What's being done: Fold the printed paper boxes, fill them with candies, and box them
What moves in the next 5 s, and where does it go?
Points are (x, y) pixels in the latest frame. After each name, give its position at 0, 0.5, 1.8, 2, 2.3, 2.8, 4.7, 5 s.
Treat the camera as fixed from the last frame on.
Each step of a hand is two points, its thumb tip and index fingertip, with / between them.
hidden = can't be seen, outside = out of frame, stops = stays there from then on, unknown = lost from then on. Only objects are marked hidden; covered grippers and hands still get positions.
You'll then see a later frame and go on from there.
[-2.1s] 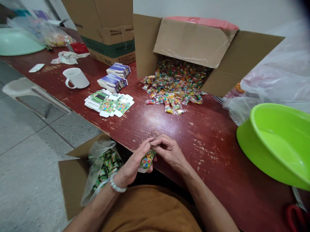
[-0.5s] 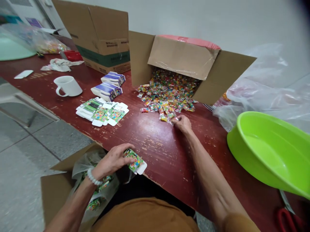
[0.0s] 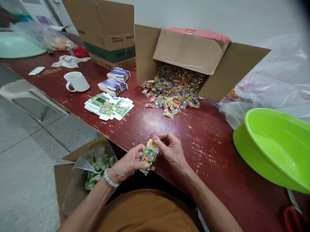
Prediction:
green printed paper box: (149, 157) (144, 158) (141, 161) (139, 163) (113, 165) hidden hidden hidden
left hand: (152, 165)/(148, 154) (144, 142)/(150, 148) (141, 142)/(150, 143) (142, 145)/(149, 144) (111, 154)/(119, 153) unknown
right hand: (152, 140)/(154, 140) (150, 146)/(149, 140) (143, 151)/(145, 153) (143, 158)/(141, 154) (146, 155)/(147, 146) (149, 154)/(148, 149) (148, 157)/(147, 149) (153, 157)/(155, 159)

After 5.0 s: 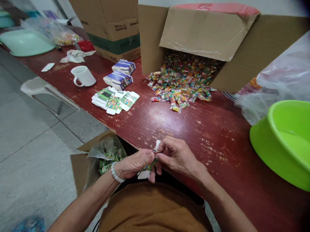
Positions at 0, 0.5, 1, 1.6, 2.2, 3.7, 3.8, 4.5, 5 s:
green printed paper box: (151, 161) (150, 158) (156, 147) (155, 155) (149, 153) (159, 151) (156, 148) (143, 142) (152, 154)
yellow wrapped candy: (175, 108) (175, 108) (175, 108) (175, 108) (175, 108) (175, 108) (175, 108) (161, 132) hidden
left hand: (153, 154)/(160, 173) (162, 165)/(158, 167) (156, 146)/(147, 133) (155, 144)/(153, 145) (148, 133)/(159, 137) (157, 138)/(162, 135) (158, 142)/(159, 136) (145, 142)/(136, 139) (158, 152)/(157, 145)
right hand: (159, 153)/(161, 155) (156, 152)/(159, 145) (161, 138)/(160, 135) (158, 140)/(160, 138) (153, 140)/(154, 143) (156, 137)/(155, 139) (161, 126)/(160, 127) (166, 127)/(163, 127) (156, 135)/(156, 136)

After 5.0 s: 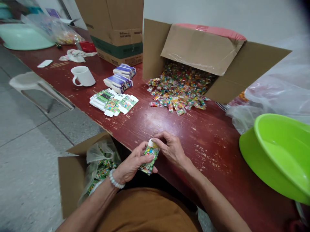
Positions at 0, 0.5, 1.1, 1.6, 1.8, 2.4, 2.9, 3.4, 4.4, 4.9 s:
green printed paper box: (150, 158) (147, 156) (145, 159) (145, 158) (145, 161) (143, 159) (126, 171) hidden hidden hidden
green printed paper box: hidden hidden hidden hidden hidden hidden hidden hidden (142, 130) (146, 157)
left hand: (156, 156)/(155, 149) (149, 142)/(155, 145) (146, 141)/(155, 145) (146, 141)/(157, 143) (147, 143)/(156, 147) (142, 144)/(148, 147) (121, 151)/(131, 152) unknown
right hand: (154, 140)/(154, 140) (155, 143)/(155, 141) (149, 148)/(148, 148) (149, 148)/(149, 149) (148, 149)/(148, 150) (141, 169)/(143, 147) (128, 181)/(127, 155) (133, 166)/(134, 148) (153, 140)/(156, 133) (147, 152)/(153, 132)

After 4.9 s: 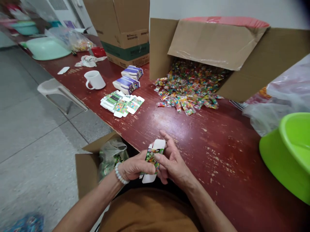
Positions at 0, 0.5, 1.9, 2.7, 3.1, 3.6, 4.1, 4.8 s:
green printed paper box: (153, 159) (154, 160) (161, 152) (158, 162) (160, 156) (160, 157) (161, 154) (152, 141)
green wrapped candy: (189, 111) (189, 111) (189, 111) (189, 111) (189, 111) (189, 111) (189, 111) (182, 123)
right hand: (155, 154)/(160, 133) (158, 158)/(159, 152) (167, 146)/(168, 139) (165, 147)/(161, 147) (164, 142)/(165, 143) (164, 143)/(166, 147) (166, 137)/(164, 136) (184, 121)/(187, 123)

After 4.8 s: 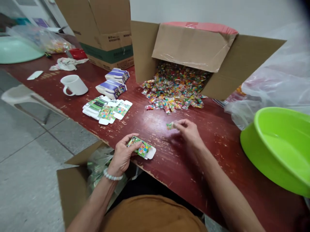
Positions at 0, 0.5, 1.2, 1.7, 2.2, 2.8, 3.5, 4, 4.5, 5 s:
green printed paper box: (141, 148) (152, 158) (149, 163) (149, 163) (148, 167) hidden hidden hidden hidden hidden
green printed paper box: hidden hidden hidden hidden hidden hidden hidden (147, 156) (142, 162) (144, 168)
green wrapped candy: (170, 125) (160, 144) hidden hidden hidden hidden hidden hidden hidden hidden
left hand: (143, 142)/(137, 135) (152, 163)/(147, 150) (150, 149)/(157, 153) (144, 145)/(158, 145) (144, 148)/(153, 149) (86, 156)/(89, 151) (122, 113)/(114, 111) (144, 171)/(147, 159) (142, 183)/(159, 162) (149, 173)/(158, 171)
right hand: (172, 123)/(175, 125) (165, 142)/(165, 144) (153, 152)/(153, 150) (152, 151)/(151, 151) (143, 182)/(143, 156) (143, 164)/(145, 151) (145, 160)/(143, 157) (154, 143)/(155, 136) (147, 157)/(147, 143) (150, 164)/(147, 162)

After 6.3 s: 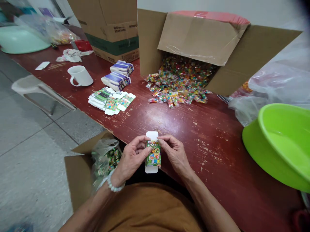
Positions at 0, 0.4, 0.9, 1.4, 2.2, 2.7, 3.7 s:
green printed paper box: (153, 154) (150, 159) (150, 155) (148, 151) (131, 145) (147, 147) (145, 150)
red wrapped candy: (153, 101) (153, 101) (153, 101) (153, 101) (153, 112) (151, 129) hidden
left hand: (153, 148)/(151, 141) (154, 145)/(150, 141) (148, 134)/(162, 145) (150, 133)/(157, 134) (132, 144)/(128, 144) (152, 152)/(153, 140) (147, 139)/(152, 135)
right hand: (159, 141)/(158, 141) (157, 145)/(157, 145) (153, 142)/(155, 143) (154, 144)/(152, 144) (152, 112)/(150, 112) (151, 132)/(152, 127) (153, 136)/(152, 139)

